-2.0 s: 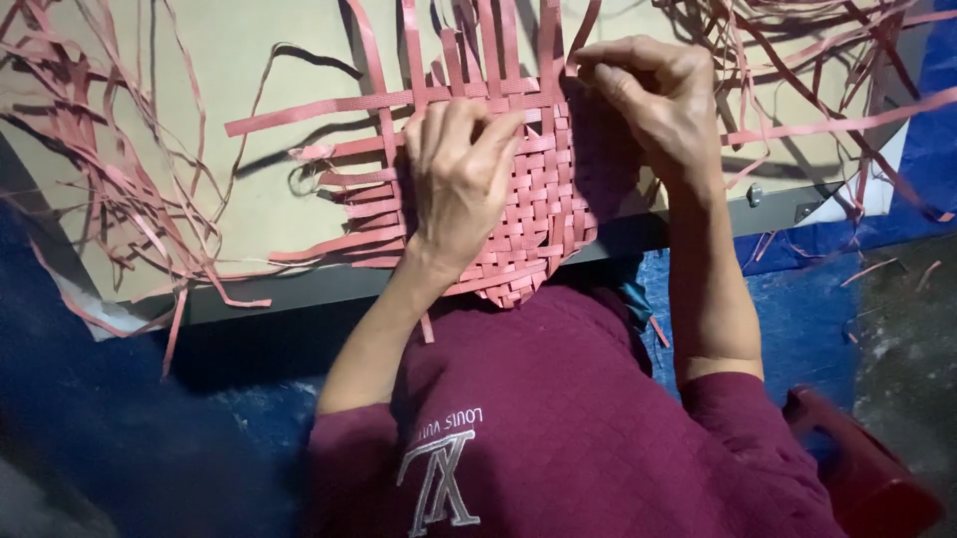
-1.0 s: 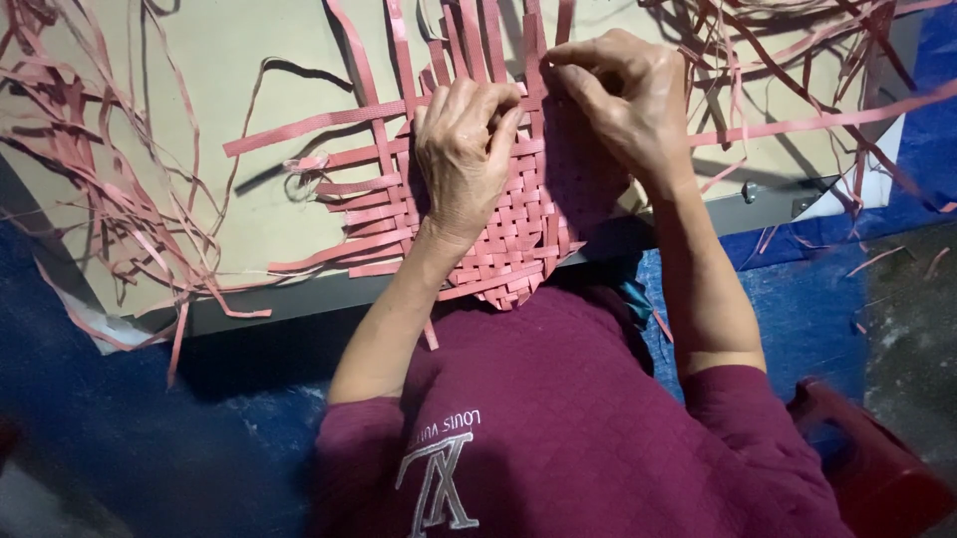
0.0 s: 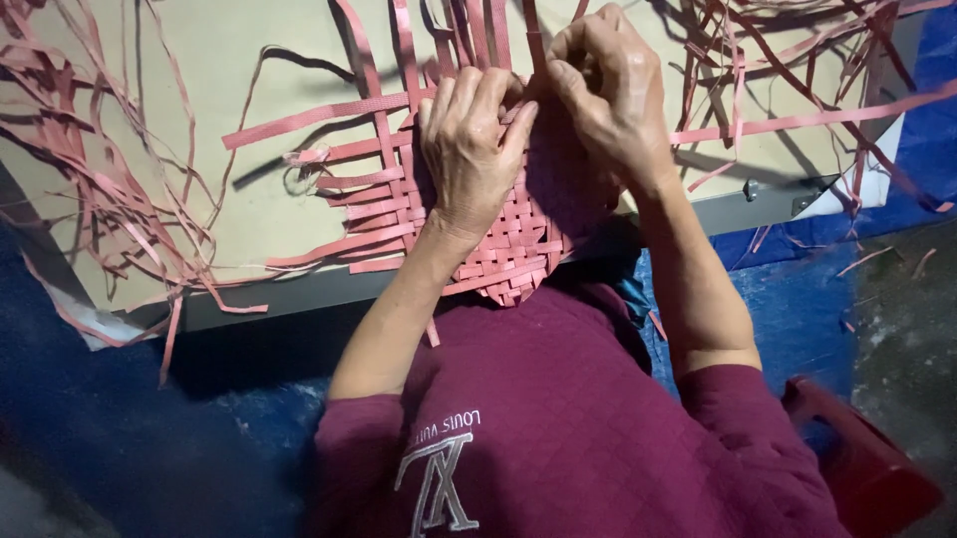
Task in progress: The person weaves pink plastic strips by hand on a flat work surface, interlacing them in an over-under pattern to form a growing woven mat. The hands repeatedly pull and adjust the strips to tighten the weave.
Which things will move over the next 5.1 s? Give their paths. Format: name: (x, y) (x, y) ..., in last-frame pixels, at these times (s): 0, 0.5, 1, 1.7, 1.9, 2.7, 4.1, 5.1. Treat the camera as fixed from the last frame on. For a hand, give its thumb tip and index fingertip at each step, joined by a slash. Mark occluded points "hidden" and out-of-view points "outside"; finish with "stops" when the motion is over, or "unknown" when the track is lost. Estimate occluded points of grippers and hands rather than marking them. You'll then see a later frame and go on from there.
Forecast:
pink woven mat: (508, 197) (519, 194) (517, 198) (519, 196) (522, 197) (522, 196) (525, 191) (533, 191)
pink plastic strip: (380, 103) (384, 106) (385, 107) (390, 107) (391, 108) (391, 103) (408, 96) (409, 80)
left hand: (531, 99)/(511, 95) (488, 88)/(501, 80) (522, 110)/(514, 51) (535, 88)/(532, 79) (530, 90)/(536, 75) (519, 80)/(536, 69) (524, 61)/(537, 51) (549, 49)/(571, 19)
right hand: (553, 58)/(562, 68) (707, 19)/(701, 0) (653, 37)/(648, 30) (636, 50)/(620, 45) (637, 48)/(626, 46) (646, 54)/(637, 39) (605, 44)/(601, 42) (631, 58)/(606, 32)

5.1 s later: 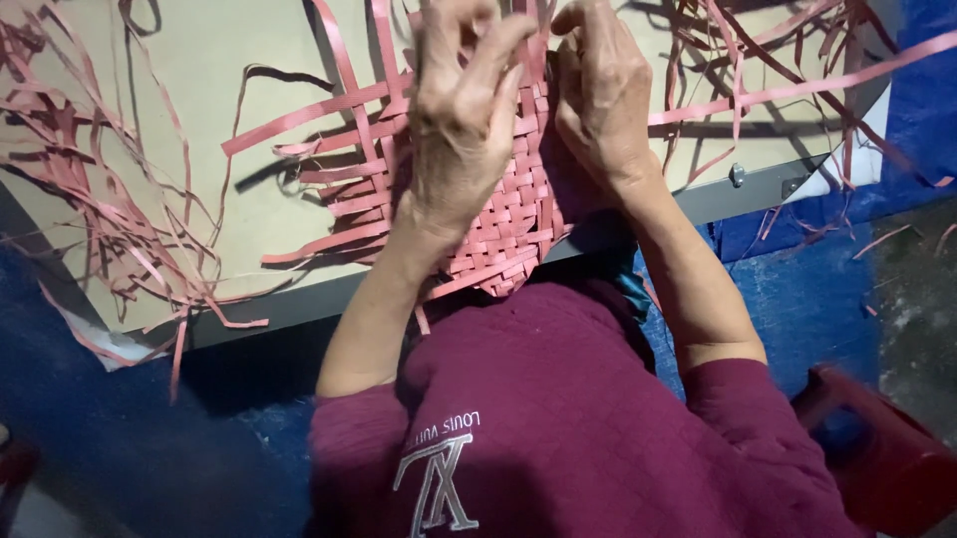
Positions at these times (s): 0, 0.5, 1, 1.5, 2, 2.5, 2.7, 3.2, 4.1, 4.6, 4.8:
pink woven mat: (505, 191) (497, 189) (500, 190) (500, 187) (484, 188) (496, 187) (502, 191) (509, 193) (517, 195) stops
pink plastic strip: (374, 93) (375, 97) (378, 97) (380, 92) (400, 109) (415, 106) (430, 71) (629, 22) (441, 193) (500, 253) (502, 255)
left hand: (509, 52)/(522, 22) (503, 68)/(476, 16) (508, 56)/(489, 67) (498, 53)/(487, 31) (512, 103)/(569, 72) (531, 120)/(517, 84) (527, 127)/(521, 86) (549, 108)/(532, 65) (555, 92)/(546, 115) (549, 93)/(530, 114) (539, 99)/(533, 112)
right hand: (592, 54)/(562, 31) (564, 57)/(547, 58) (532, 56)/(554, 59) (543, 60)/(566, 69) (564, 53)/(548, 48) (556, 48)/(579, 63) (571, 70)/(575, 63) (619, 49)/(604, 47) (583, 79)/(602, 106) (588, 94)/(595, 108) (581, 91)/(582, 98)

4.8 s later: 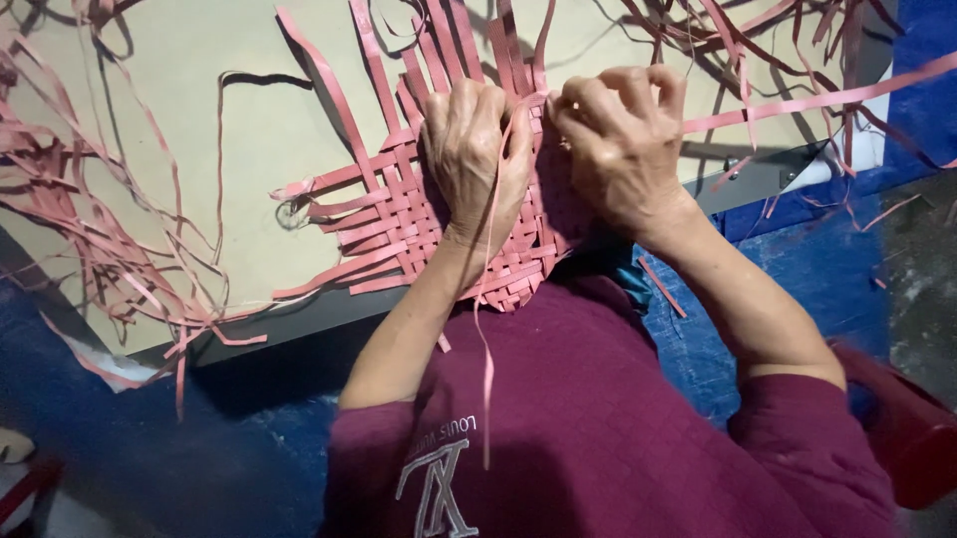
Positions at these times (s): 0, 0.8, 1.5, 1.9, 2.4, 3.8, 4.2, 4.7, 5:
pink woven mat: (496, 200) (499, 202) (500, 209) (494, 211) (496, 215) (498, 216) (497, 219) (498, 226) (498, 229)
pink plastic strip: (483, 269) (448, 28) (538, 26) (531, 33) (536, 24) (503, 41) (308, 103) (316, 84) (403, 69)
left hand: (511, 107)/(506, 121) (486, 69)/(481, 65) (462, 71)/(477, 21) (494, 84)/(502, 76) (511, 104)/(515, 104) (465, 137)/(490, 108) (502, 115)/(491, 97) (509, 139)/(500, 155) (498, 143)/(502, 138)
right hand: (556, 95)/(557, 102) (575, 97)/(569, 70) (557, 81)/(562, 89) (551, 90)/(557, 93) (555, 82)/(551, 78) (532, 111)/(553, 107) (536, 119)/(552, 112) (525, 142)/(551, 125) (525, 146)/(550, 133)

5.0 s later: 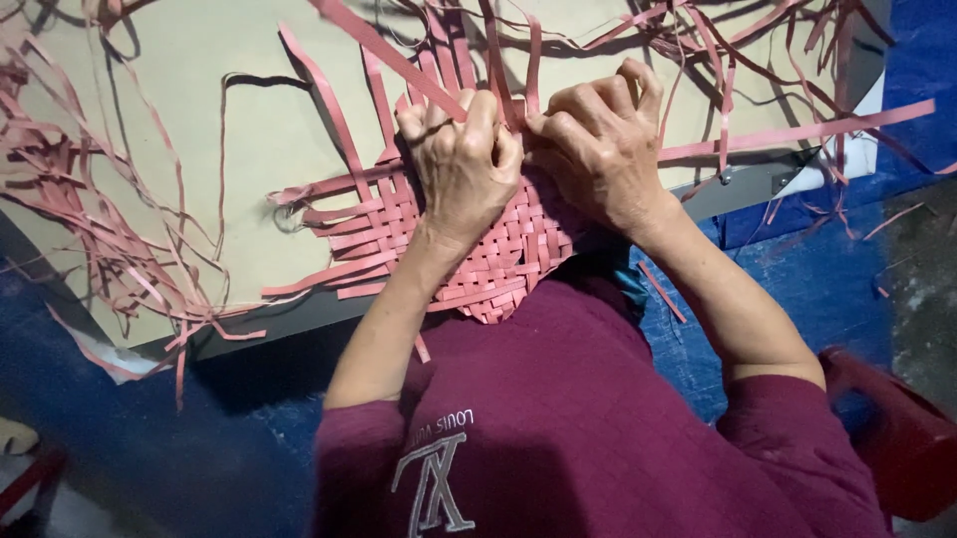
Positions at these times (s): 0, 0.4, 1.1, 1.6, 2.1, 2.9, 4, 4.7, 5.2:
pink woven mat: (487, 218) (489, 210) (491, 210) (489, 213) (487, 212) (477, 214) (472, 207) (453, 187) (455, 196)
pink plastic strip: (392, 57) (304, 65) (303, 63) (395, 60) (439, 175) (461, 143) (353, 158) (353, 121) (348, 133)
left hand: (489, 132)/(492, 128) (496, 117)/(492, 114) (499, 115)/(497, 117) (494, 132)/(498, 130) (450, 190)/(438, 121) (427, 116)/(452, 104) (509, 155)/(459, 116) (360, 138)/(334, 107) (377, 133)/(369, 133)
right hand: (513, 134)/(538, 122) (576, 80)/(559, 65) (586, 43)/(571, 18) (578, 106)/(553, 85) (497, 113)/(509, 106) (506, 100)/(508, 109) (486, 131)/(491, 101) (466, 133)/(487, 73) (444, 117)/(433, 91)

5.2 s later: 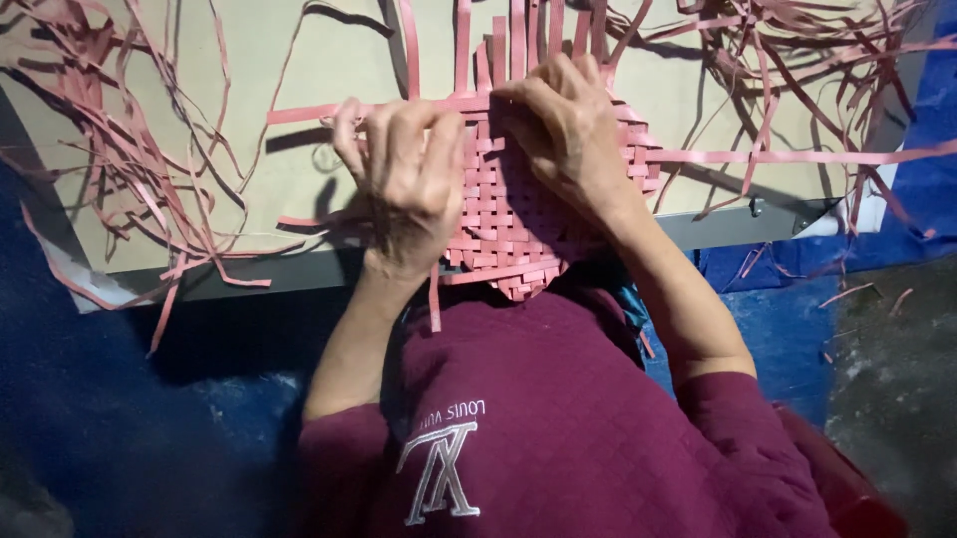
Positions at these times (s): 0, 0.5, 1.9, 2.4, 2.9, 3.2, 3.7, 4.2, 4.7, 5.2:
pink woven mat: (508, 191) (512, 194) (516, 195) (517, 196) (531, 200) (531, 200) (530, 199) (533, 202) stops
pink plastic strip: (419, 108) (449, 157) (622, 46) (623, 50) (625, 52) (632, 51) (603, 177) (425, 97) (418, 124) (413, 140)
left hand: (453, 112)/(447, 110) (455, 162)/(455, 162) (502, 27)/(510, 43) (527, 28)/(506, 9) (510, 33)/(528, 19) (512, 33)/(512, 23) (512, 87)/(515, 92) (472, 153)/(519, 134) (507, 155)/(477, 104) (520, 142)/(481, 120)
right hand: (509, 114)/(508, 86) (499, 105)/(530, 93) (567, 75)/(550, 77) (563, 80)/(551, 77) (572, 76)/(556, 85) (579, 77)/(555, 86) (555, 106)/(548, 116) (534, 96)/(537, 99) (547, 120)/(546, 95) (546, 115)/(549, 105)

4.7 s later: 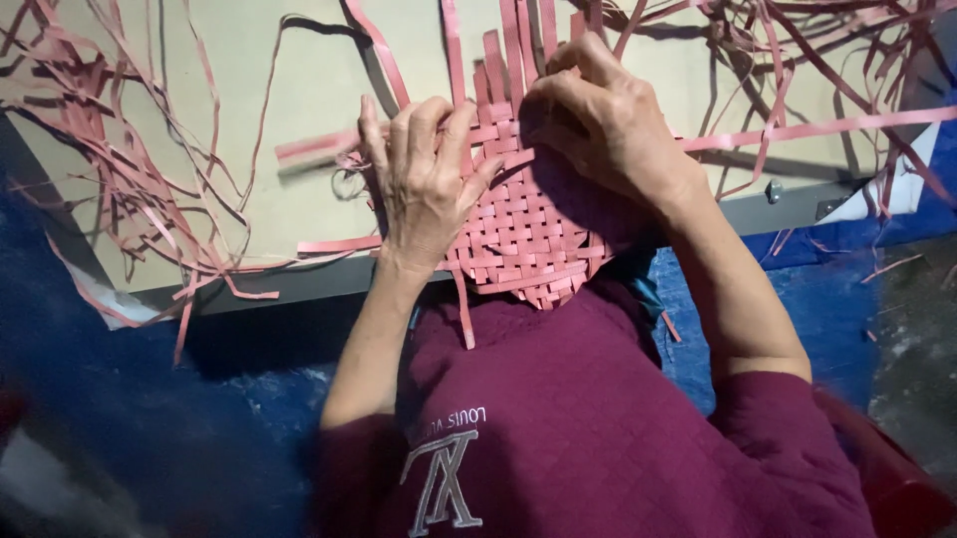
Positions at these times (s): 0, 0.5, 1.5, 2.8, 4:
pink woven mat: (523, 200) (525, 208) (507, 199) (515, 221) (496, 192)
pink plastic strip: (396, 133) (392, 150) (379, 153) stops
left hand: (501, 151)/(462, 102) (510, 139)/(468, 119) (400, 199)/(399, 178) (390, 266)/(392, 250) (424, 210)/(404, 161)
right hand: (534, 115)/(530, 91) (534, 110)/(535, 100) (681, 63)/(678, 47) (577, 139)/(581, 152) (520, 157)/(562, 136)

